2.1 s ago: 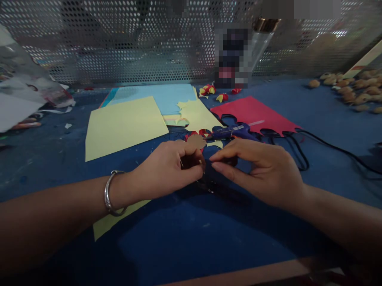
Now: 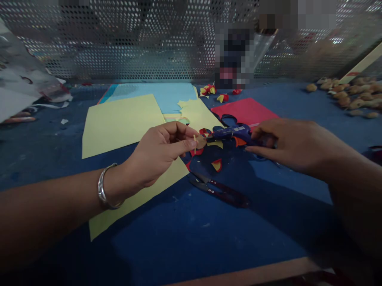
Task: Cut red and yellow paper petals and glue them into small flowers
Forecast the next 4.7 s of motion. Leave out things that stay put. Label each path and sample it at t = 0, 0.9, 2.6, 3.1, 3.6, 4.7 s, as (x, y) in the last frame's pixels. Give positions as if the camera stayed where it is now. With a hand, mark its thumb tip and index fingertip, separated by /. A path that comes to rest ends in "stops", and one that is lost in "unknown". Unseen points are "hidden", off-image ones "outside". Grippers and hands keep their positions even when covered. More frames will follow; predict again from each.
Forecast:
thin yellow paper strip: (195, 144) (197, 149) (198, 157) (200, 163) (199, 166) (196, 167)
thin blue paintbrush: hidden (270, 156) hidden (240, 160) (241, 161) (237, 162)
blue hot glue gun: (240, 132) (237, 125) stops
left hand: (203, 143)/(196, 140) (205, 149)/(197, 147) (201, 155)/(198, 153) (206, 149)/(197, 160) (204, 159)/(199, 159) (202, 163)/(202, 158)
right hand: (249, 148)/(257, 143) (257, 139)/(265, 141) unknown

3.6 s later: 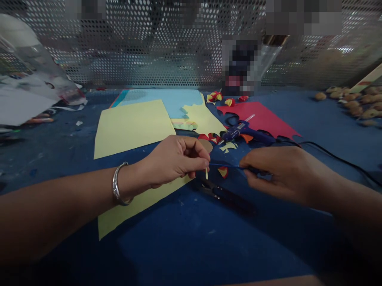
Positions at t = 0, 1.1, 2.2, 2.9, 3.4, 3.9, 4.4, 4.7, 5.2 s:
thin yellow paper strip: (207, 172) (203, 172) (202, 170) (198, 160) (198, 165) (200, 163) (199, 164) (200, 162) (200, 158)
thin blue paintbrush: (248, 168) (244, 169) (244, 169) (242, 168) (242, 168) (240, 169) (241, 171) (242, 171) (244, 165)
left hand: (211, 164)/(206, 165) (210, 169)/(209, 163) (209, 165)/(207, 158) (205, 162)/(199, 152) (205, 159)/(202, 149) (204, 159)/(201, 140) (204, 163)/(202, 133) (204, 165)/(210, 127) (207, 157)/(208, 135)
right hand: (246, 171)/(245, 177) (240, 174)/(242, 177) (238, 172)/(241, 176) (237, 171)/(238, 174) (239, 170)/(241, 176) (239, 171)/(239, 174) (236, 175)/(242, 177) (236, 175)/(241, 176) (239, 168)/(239, 171)

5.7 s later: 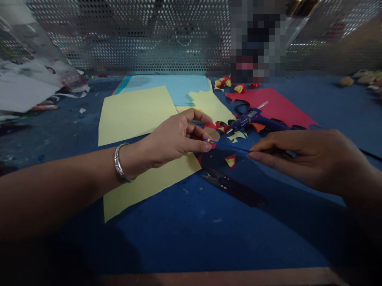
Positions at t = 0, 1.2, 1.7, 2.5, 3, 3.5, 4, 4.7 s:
thin yellow paper strip: (208, 141) (206, 131) (208, 138) (219, 166) (218, 168) (223, 159) (224, 158) (227, 155)
thin blue paintbrush: (255, 152) (256, 146) (265, 163) hidden hidden hidden hidden hidden
left hand: (215, 149)/(211, 126) (207, 133)/(204, 122) (218, 146)/(211, 131) (223, 177)/(231, 144) (221, 180)/(231, 147) (224, 169)/(222, 159) (226, 166)/(222, 163) (231, 164)/(225, 165)
right hand: (253, 155)/(250, 159) (256, 150)/(254, 155) (253, 154)/(261, 158) (228, 167)/(219, 172) (228, 169)/(218, 174) (230, 160)/(221, 163) (230, 158)/(221, 158) (232, 154)/(225, 155)

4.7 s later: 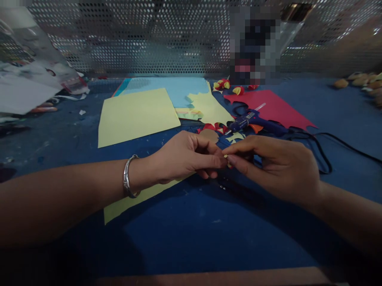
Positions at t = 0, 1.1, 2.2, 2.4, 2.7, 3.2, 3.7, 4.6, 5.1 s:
thin yellow paper strip: (226, 156) (220, 145) (213, 139) (213, 136) (211, 135) (213, 141) (214, 141) hidden hidden
thin blue paintbrush: hidden (259, 161) (262, 143) (261, 146) (260, 151) (275, 129) (280, 124) (280, 120) (272, 125)
left hand: (229, 165)/(224, 166) (225, 148)/(219, 152) (220, 142)/(213, 146) (220, 141)/(214, 144) (218, 140)/(216, 142) (222, 147)/(217, 149) (220, 144)/(219, 147) (218, 143)/(212, 148) (222, 167)/(226, 172)
right hand: (230, 156)/(223, 157) (255, 149)/(258, 150) (258, 143)/(250, 125) unknown

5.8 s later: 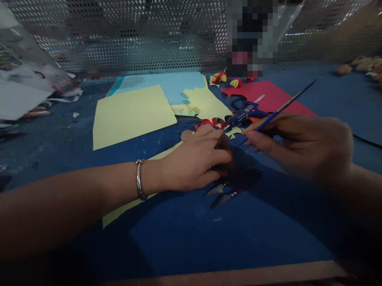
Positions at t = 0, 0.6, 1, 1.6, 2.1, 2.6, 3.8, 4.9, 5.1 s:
thin yellow paper strip: hidden hidden (215, 126) (214, 132) (225, 142) (227, 142) (221, 137) hidden hidden
thin blue paintbrush: (273, 117) (285, 114) (297, 127) (266, 144) (253, 145) (254, 145) (262, 146) (268, 152) (260, 160)
left hand: (224, 170)/(226, 170) (211, 120)/(206, 122) (216, 129)/(211, 122) (222, 131)/(214, 129) (240, 141)/(227, 137) (230, 144)/(221, 145) (233, 138)/(225, 148) (219, 155)/(224, 157) (223, 160)/(233, 161)
right hand: (249, 133)/(248, 139) (256, 129)/(253, 134) (256, 134)/(244, 129) (248, 143)/(232, 141) (231, 148)/(227, 144) (234, 146)/(227, 149) (243, 141)/(230, 142) (253, 148)/(240, 149) (259, 149)/(242, 156)

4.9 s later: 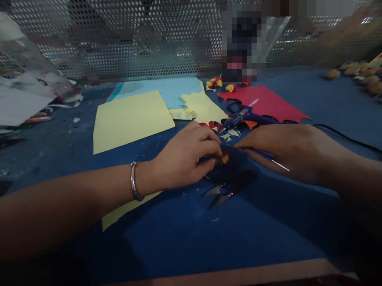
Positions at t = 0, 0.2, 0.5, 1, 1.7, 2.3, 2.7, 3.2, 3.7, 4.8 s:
thin blue paintbrush: (263, 154) (256, 162) hidden hidden hidden hidden hidden hidden hidden hidden
red and yellow paper petal: (224, 158) (226, 155) (216, 128) (225, 144) (225, 151) (221, 148) (221, 146) (221, 144) (220, 143) (228, 148)
left hand: (216, 157)/(221, 159) (220, 162)/(230, 162) (216, 133)/(216, 131) (218, 146)/(226, 144) (225, 149)/(220, 139) (219, 148)/(218, 138) (221, 146)/(218, 136) (217, 144)/(214, 134) (216, 143)/(213, 132) (229, 152)/(217, 142)
right hand: (249, 150)/(236, 151) (255, 151)/(239, 158) (259, 152)/(242, 161) (244, 142)/(232, 141) (235, 146)/(229, 149) (231, 148)/(225, 152) (227, 148)/(223, 150) (222, 153)/(220, 148) (221, 155)/(221, 149) (229, 148)/(226, 149)

